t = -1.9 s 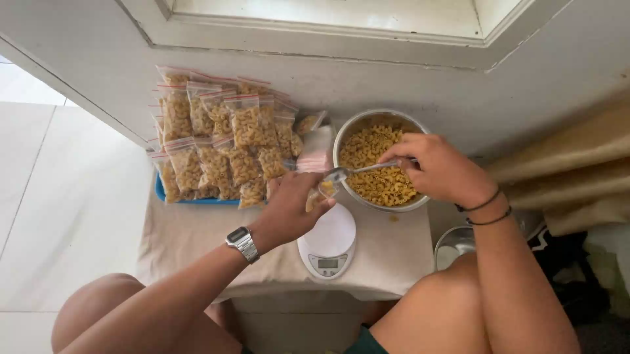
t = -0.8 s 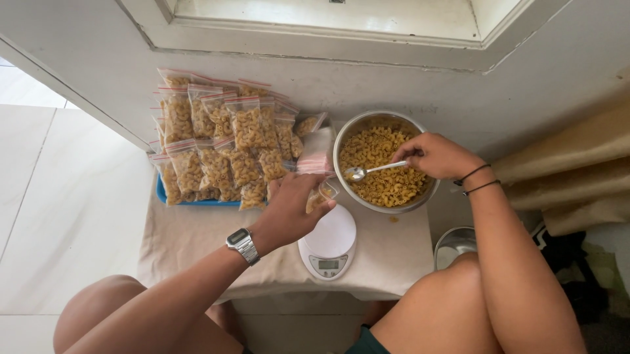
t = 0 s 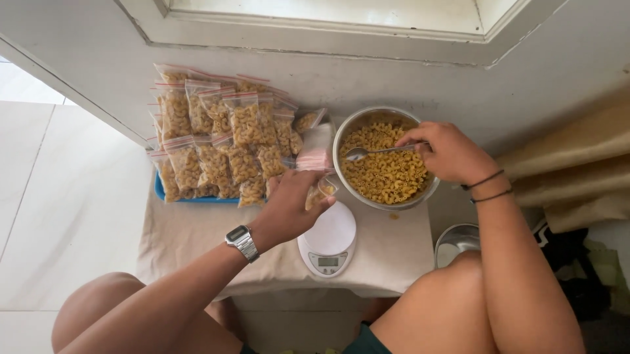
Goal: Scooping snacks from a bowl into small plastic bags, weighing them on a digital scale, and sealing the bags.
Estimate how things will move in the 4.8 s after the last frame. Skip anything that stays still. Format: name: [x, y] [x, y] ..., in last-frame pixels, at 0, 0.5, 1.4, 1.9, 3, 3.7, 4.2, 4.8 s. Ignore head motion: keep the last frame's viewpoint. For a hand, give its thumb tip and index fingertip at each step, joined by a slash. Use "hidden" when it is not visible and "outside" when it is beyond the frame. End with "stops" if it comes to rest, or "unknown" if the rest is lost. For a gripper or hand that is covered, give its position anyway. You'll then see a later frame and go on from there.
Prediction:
metal spoon: [387, 150] [384, 158] [389, 153] [366, 164] [387, 158] [395, 158] [385, 163] [373, 164]
right hand: [419, 145]/[400, 147] [412, 152]/[393, 153] [419, 147]/[402, 151] [399, 158]/[379, 159] [415, 154]/[402, 156] [421, 150]/[405, 153] [408, 156]/[395, 161] [402, 157]/[388, 160]

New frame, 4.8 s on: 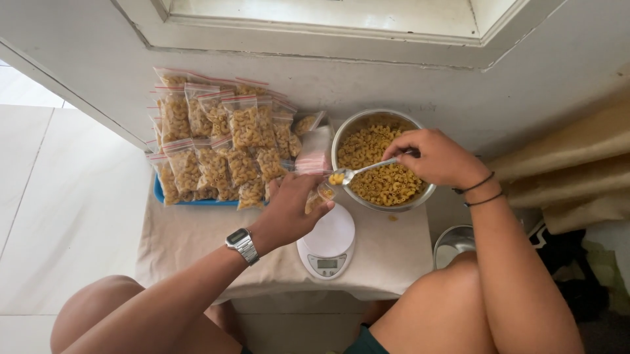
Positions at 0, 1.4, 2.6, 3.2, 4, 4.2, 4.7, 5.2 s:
metal spoon: [372, 166] [399, 173] stops
small zip bag of snacks: [320, 197] [327, 197] [322, 192] [316, 190] [321, 174] [319, 174] [315, 171] [330, 217]
left hand: [332, 204]/[323, 178] [314, 180]/[324, 149] [319, 179]/[319, 182] [316, 176]/[312, 181] [328, 193]/[315, 177] [326, 194]/[312, 180] [318, 186]/[306, 171] [323, 226]/[319, 213]
right hand: [400, 159]/[387, 162] [337, 182]/[338, 176] [324, 182]/[326, 183] [323, 176]/[324, 175] [334, 161]/[339, 170] [342, 162]/[346, 168] [336, 165]/[343, 168] [348, 161]/[356, 173]

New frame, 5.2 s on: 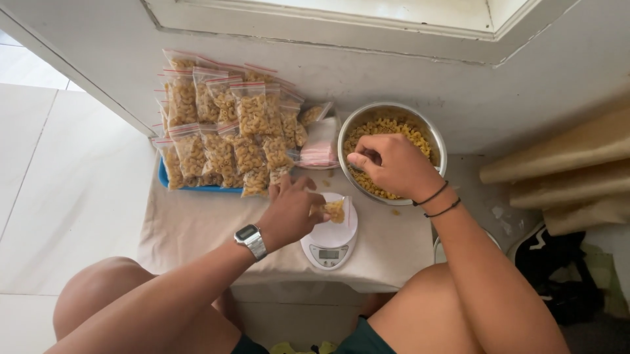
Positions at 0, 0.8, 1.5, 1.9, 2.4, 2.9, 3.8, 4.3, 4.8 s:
metal spoon: [416, 167] [416, 167] [416, 167] [416, 167] [416, 167] [416, 167] [416, 167] [394, 164] [403, 151]
small zip bag of snacks: [333, 210] [328, 212] [332, 179] [333, 170] [335, 176] [337, 189] [343, 185] [323, 185] [328, 193]
left hand: [325, 219]/[322, 206] [332, 204]/[333, 182] [329, 192]/[321, 178] [324, 183]/[320, 161] [338, 166]/[335, 184] [332, 178]/[330, 194] [349, 193]/[337, 175] [334, 185]/[330, 169] [351, 201]/[331, 175]
right hand: [355, 154]/[363, 167] [361, 160]/[362, 167] [356, 168]/[353, 174] [349, 163]/[345, 169] [336, 179]/[343, 182] [337, 184]/[339, 192] [351, 177]/[353, 183] [409, 176]/[405, 164] [411, 157]/[411, 154]

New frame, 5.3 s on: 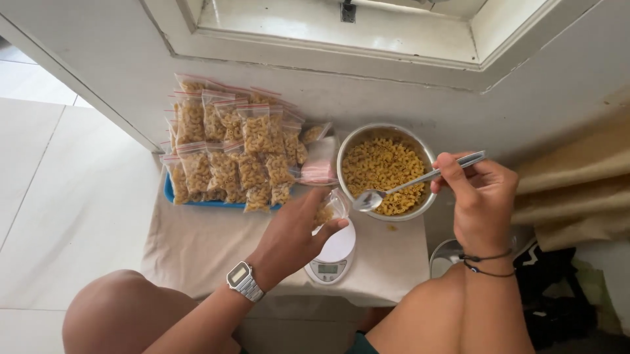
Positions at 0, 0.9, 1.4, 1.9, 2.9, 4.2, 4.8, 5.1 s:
metal spoon: [418, 180] [387, 184] [387, 184] [397, 182] hidden [388, 185] stops
small zip bag of snacks: [332, 209] [332, 213] [332, 213] [319, 196] [323, 211] [324, 210] [332, 219] [332, 218]
left hand: [343, 223]/[329, 191] [347, 226]/[329, 194] [350, 229]/[330, 195] [324, 194]/[316, 181] [324, 199]/[325, 204] [323, 196]/[327, 196] [322, 222]/[326, 210] [323, 225]/[327, 204]
right hand: [443, 161]/[440, 165] [402, 164]/[398, 173] [408, 159]/[405, 170] [410, 182]/[409, 176] [343, 206]/[341, 191] [329, 193]/[329, 199] [348, 218]/[346, 204] [340, 235]/[340, 214]

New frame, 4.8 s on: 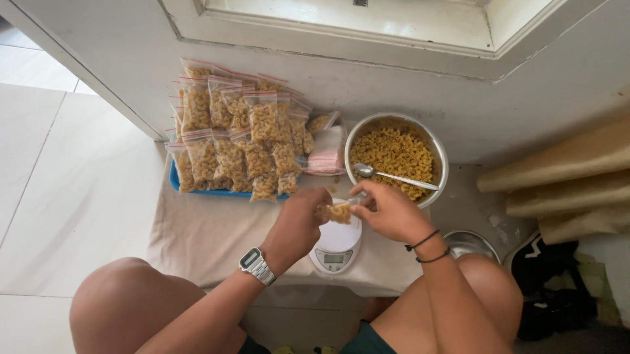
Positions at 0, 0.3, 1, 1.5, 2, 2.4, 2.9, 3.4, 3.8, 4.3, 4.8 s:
small zip bag of snacks: [338, 211] [337, 210] [339, 224] [341, 223] [342, 226] [339, 223] [341, 225] [340, 223] [346, 208] [337, 212] [337, 215]
left hand: [327, 214]/[332, 201] [329, 217]/[332, 195] [329, 228]/[329, 202] [329, 228]/[332, 206] [324, 226]/[337, 218] [314, 226]/[328, 218] [321, 224]/[331, 218] [322, 222]/[330, 218] [335, 212]/[331, 210] [341, 203]/[338, 215] [329, 199]/[329, 215]
right hand: [354, 211]/[352, 196] [345, 227]/[345, 207] [349, 223]/[346, 209] [346, 223]/[343, 210] [349, 220]/[344, 210] [349, 221]/[343, 208] [352, 221]/[345, 208] [359, 215]/[355, 212] [358, 205]/[356, 209] [334, 214]/[342, 214] [336, 205]/[341, 208]

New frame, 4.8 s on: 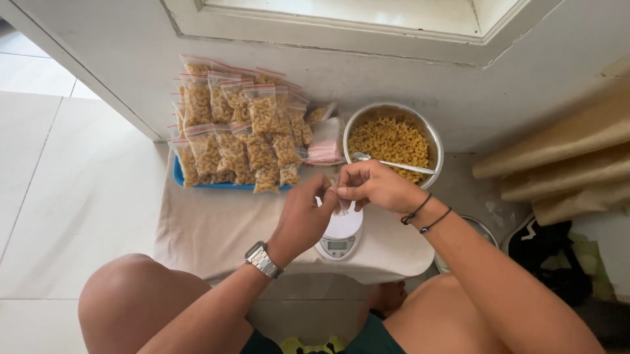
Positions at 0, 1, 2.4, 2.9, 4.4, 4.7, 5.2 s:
metal spoon: [394, 165] hidden [392, 139] [379, 139] [374, 147] [401, 131] [391, 172]
small zip bag of snacks: [339, 201] [331, 191] [331, 177] [332, 174] [329, 169] [326, 170] [332, 177]
left hand: [330, 186]/[331, 202] [351, 204]/[330, 172] [345, 186]/[327, 167] [344, 185]/[324, 162] [341, 177]/[321, 159] [342, 175]/[320, 157] [324, 159]/[329, 159]
right hand: [337, 193]/[342, 195] [345, 177]/[333, 175] [401, 136]/[400, 132] [390, 130]/[389, 136] [380, 139]/[383, 144] [415, 129]/[413, 127] [410, 171]/[414, 182]

